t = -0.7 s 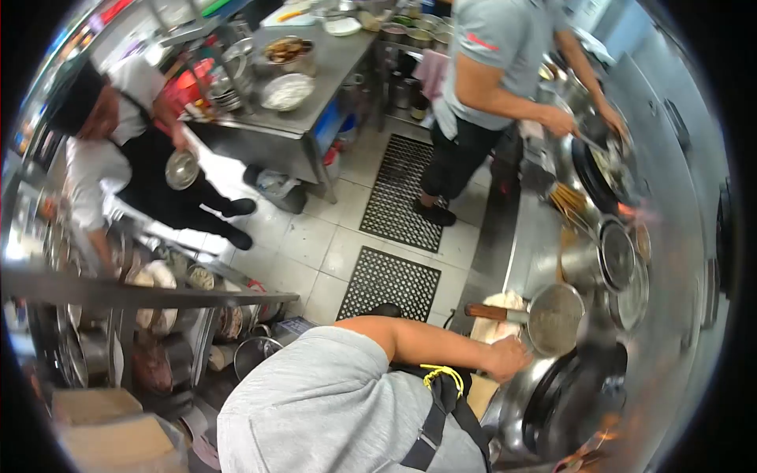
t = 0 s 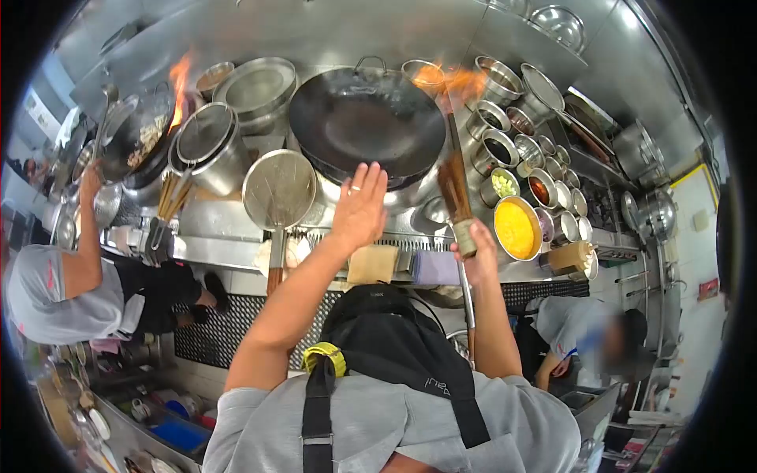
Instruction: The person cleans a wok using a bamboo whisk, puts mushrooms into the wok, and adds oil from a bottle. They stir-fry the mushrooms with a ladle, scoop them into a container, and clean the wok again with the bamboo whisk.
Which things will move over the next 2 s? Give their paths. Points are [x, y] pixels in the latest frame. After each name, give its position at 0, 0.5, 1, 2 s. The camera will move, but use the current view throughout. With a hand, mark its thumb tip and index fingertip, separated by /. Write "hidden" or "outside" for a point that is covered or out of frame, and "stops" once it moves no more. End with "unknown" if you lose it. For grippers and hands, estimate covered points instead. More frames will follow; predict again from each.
bamboo wok whisk: [458, 207] [433, 244] [429, 245] [426, 255]
left hand: [382, 210]/[382, 173] [380, 219]/[382, 180] [376, 221]/[378, 180] [294, 318]/[291, 302]
right hand: [474, 225]/[473, 217] [447, 247]/[443, 247] [442, 259]/[452, 249] [356, 307]/[355, 302]

